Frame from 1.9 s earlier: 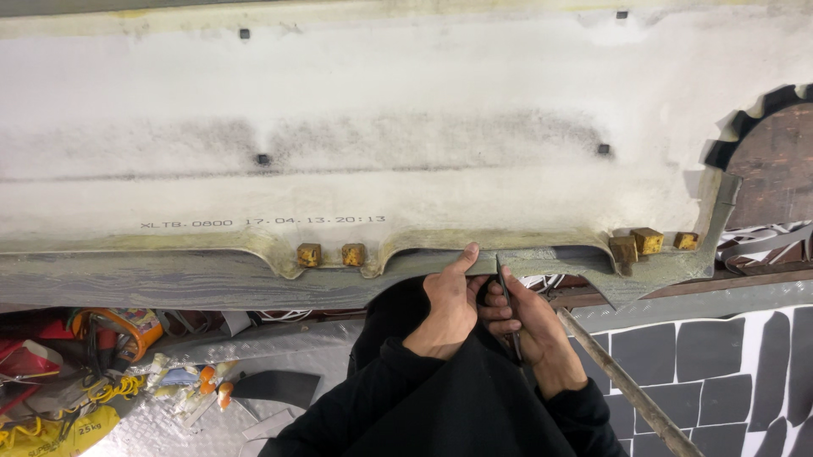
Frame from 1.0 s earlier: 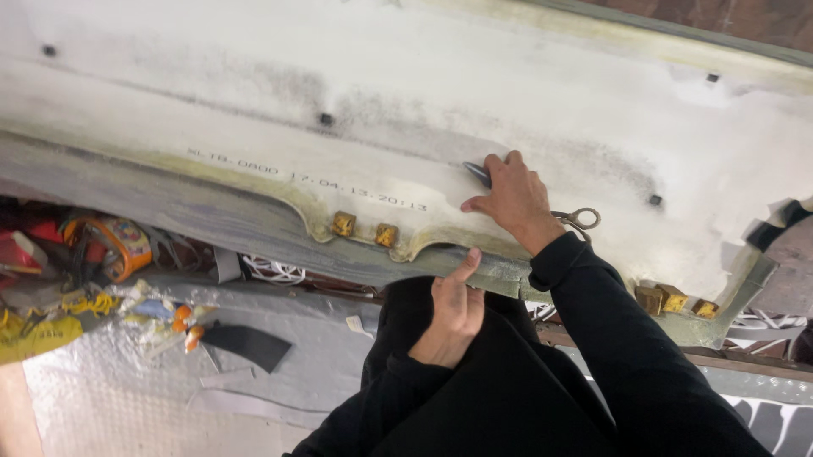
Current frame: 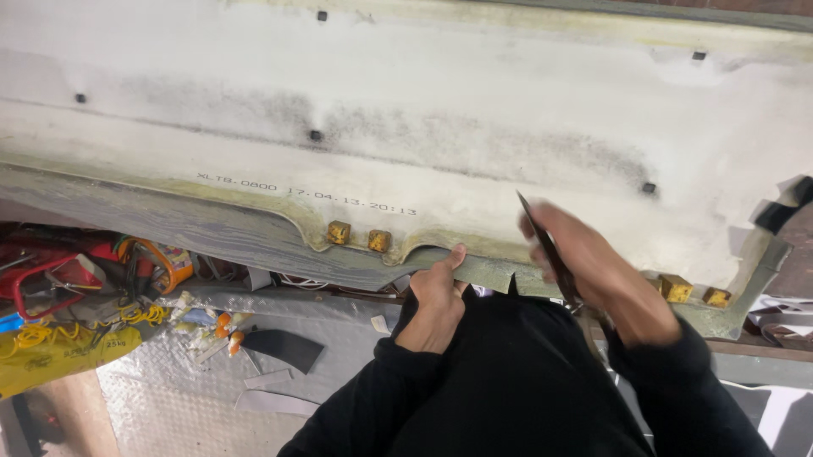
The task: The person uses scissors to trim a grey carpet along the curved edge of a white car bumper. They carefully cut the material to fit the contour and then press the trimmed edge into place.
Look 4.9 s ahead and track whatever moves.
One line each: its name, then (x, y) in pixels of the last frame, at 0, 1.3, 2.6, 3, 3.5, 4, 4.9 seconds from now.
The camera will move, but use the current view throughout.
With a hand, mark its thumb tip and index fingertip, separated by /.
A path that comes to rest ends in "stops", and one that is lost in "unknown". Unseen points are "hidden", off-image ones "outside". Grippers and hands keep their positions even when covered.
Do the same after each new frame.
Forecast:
large metal scissors: (561, 273) (488, 345) (537, 354) (517, 199) (510, 200) (523, 201) (607, 170)
left hand: (460, 247)/(454, 251) (471, 250)/(471, 271) (472, 251)/(469, 259) (450, 247)/(452, 251) (445, 242)/(433, 243) (450, 243)/(437, 246) (446, 244)/(442, 247)
right hand: (539, 209)/(528, 238) (504, 286)/(481, 300) (526, 306)/(516, 330) (450, 190)/(467, 184) (442, 193)/(455, 179) (447, 193)/(459, 183) (640, 200)/(638, 192)

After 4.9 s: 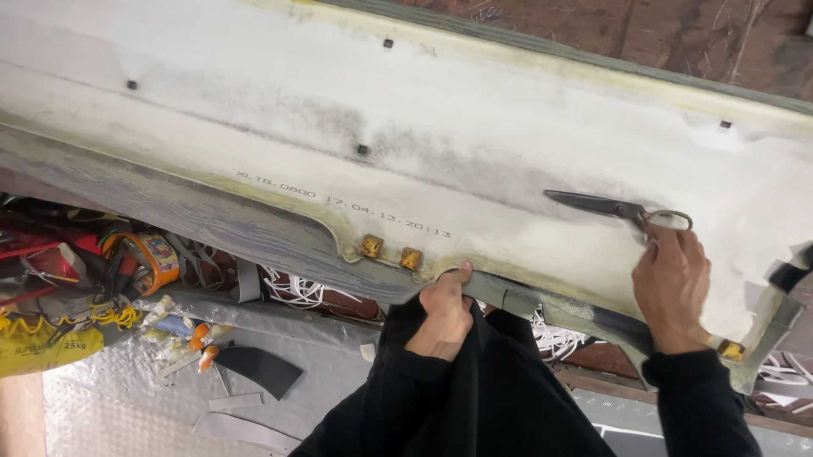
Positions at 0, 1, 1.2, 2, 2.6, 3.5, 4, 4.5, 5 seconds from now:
large metal scissors: (626, 211) (630, 265) (602, 365) (497, 365) (499, 356) (504, 363) (551, 389) (443, 175) (416, 180)
left hand: (467, 262)/(461, 265) (471, 266)/(462, 273) (476, 267)/(468, 276) (478, 267)/(474, 274) (478, 269)/(476, 275) (480, 268)/(478, 281) (481, 270)/(478, 286) (453, 268)/(457, 277) (454, 259)/(453, 264)
right hand: (655, 242)/(653, 234) (665, 319)/(668, 316) (636, 431)/(627, 409) (498, 436)/(498, 431) (496, 413)/(499, 409) (507, 422)/(512, 423) (550, 429)/(560, 424) (457, 219)/(470, 194) (437, 210)/(441, 182)

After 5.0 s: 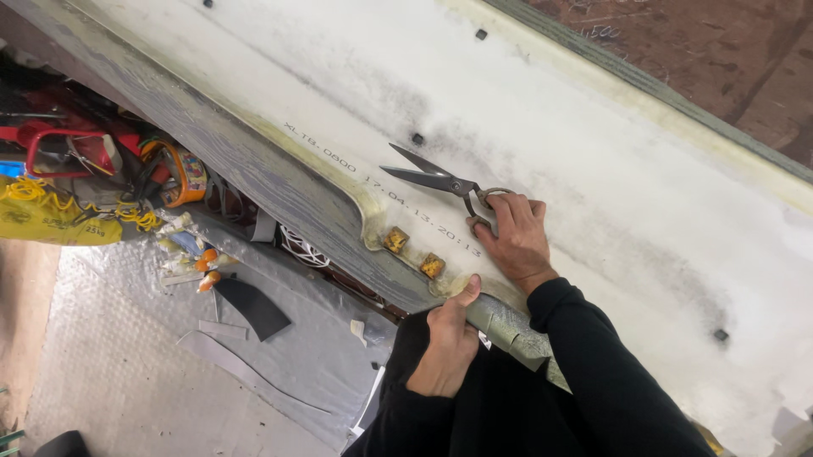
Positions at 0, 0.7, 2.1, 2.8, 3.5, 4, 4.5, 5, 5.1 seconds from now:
large metal scissors: (462, 187) (472, 184) (492, 412) (473, 384) (468, 381) (472, 377) stops
left hand: (475, 280)/(470, 280) (471, 272)/(473, 271) (483, 280)/(490, 284) stops
right hand: (473, 225)/(488, 199) (478, 225)/(490, 198) outside outside (473, 454)/(482, 452) (471, 454)/(481, 449) (467, 449)/(479, 445) stops

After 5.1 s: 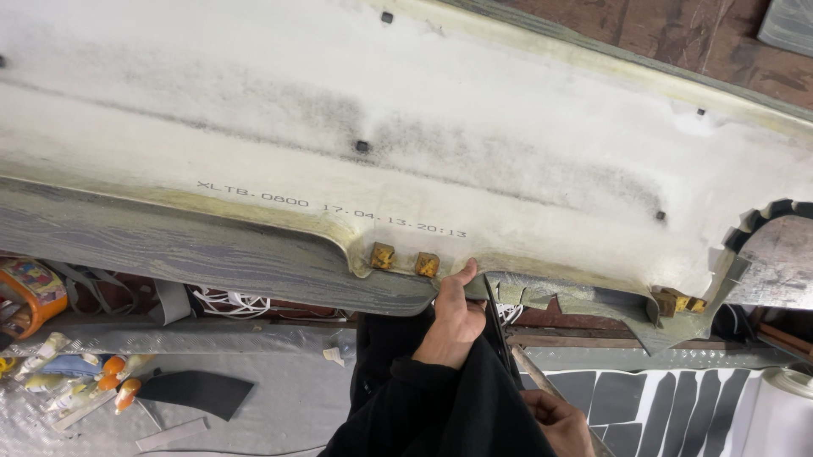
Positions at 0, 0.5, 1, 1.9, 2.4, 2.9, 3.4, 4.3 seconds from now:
large metal scissors: (504, 345) (520, 361) (635, 265) (744, 269) stops
grey-backed black carpet sheet: (498, 288) (495, 286) (488, 288) (463, 278) (464, 287) (465, 314) (466, 306) (491, 226)
left hand: (470, 261)/(473, 263) (470, 257)/(472, 263) (471, 281)/(465, 277) (462, 267)/(449, 261) (471, 289)/(459, 276) (439, 310)/(448, 293) (442, 294)/(453, 281) (478, 215)/(475, 218)
right hand: (516, 405)/(518, 399) (537, 418)/(537, 411) (622, 308)/(641, 303) (504, 233)/(497, 223) (478, 274)/(469, 249) (487, 328)/(494, 292) (494, 315)/(491, 293) (525, 224)/(531, 206)

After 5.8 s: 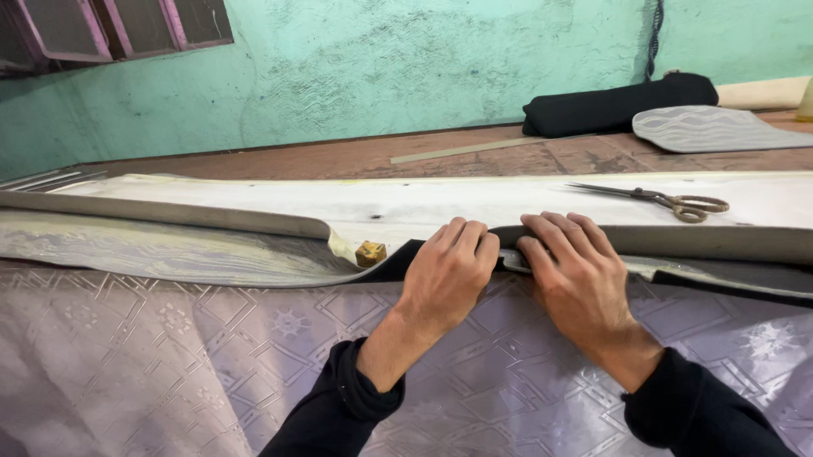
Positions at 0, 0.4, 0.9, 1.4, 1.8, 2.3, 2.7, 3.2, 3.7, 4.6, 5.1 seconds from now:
grey-backed black carpet sheet: (511, 260) (512, 262) (510, 251) (504, 255) (503, 256) (505, 252) (505, 267) (508, 276) (502, 253) (501, 261) (504, 269)
left hand: (480, 253)/(483, 249) (485, 257)/(483, 254) (481, 249)/(486, 229) (478, 265)/(493, 234) (478, 258)/(493, 232) (471, 257)/(482, 229) (475, 262)/(482, 246) (489, 256)/(483, 258) (495, 227)/(468, 241) (503, 242)/(479, 248) (498, 249)/(476, 258)
right hand: (532, 261)/(525, 234) (539, 267)/(529, 250) (537, 249)/(522, 221) (537, 250)/(524, 237) (514, 247)/(520, 237) (520, 240)/(525, 235) (533, 268)/(518, 244) (513, 252)/(534, 257) (515, 230)/(531, 217) (525, 241)/(543, 220) (529, 254)/(537, 244)

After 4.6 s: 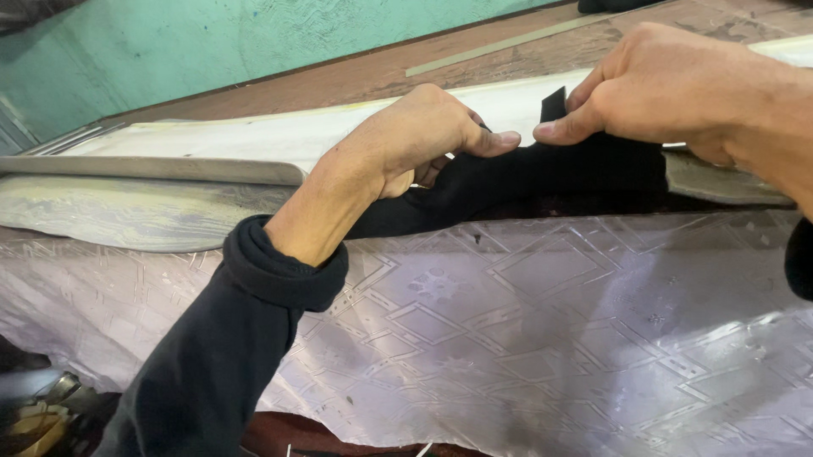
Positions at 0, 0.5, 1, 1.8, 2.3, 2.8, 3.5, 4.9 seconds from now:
grey-backed black carpet sheet: (518, 171) (523, 182) (524, 183) (522, 188) (526, 187) (564, 179) (561, 137) (551, 151)
left hand: (519, 145)/(490, 158) (512, 155)/(486, 170) (515, 156)/(468, 173) (516, 162)/(494, 175) (505, 173)/(486, 168) (599, 107)/(549, 145) (577, 93)/(556, 94) (548, 90)/(543, 93)
right hand: (549, 142)/(573, 113) (555, 159)/(565, 146) (559, 167)/(563, 168) (545, 171)/(571, 167) (543, 169)/(579, 160) (606, 84)/(665, 111) (602, 132)/(607, 127) (582, 184)/(601, 173)

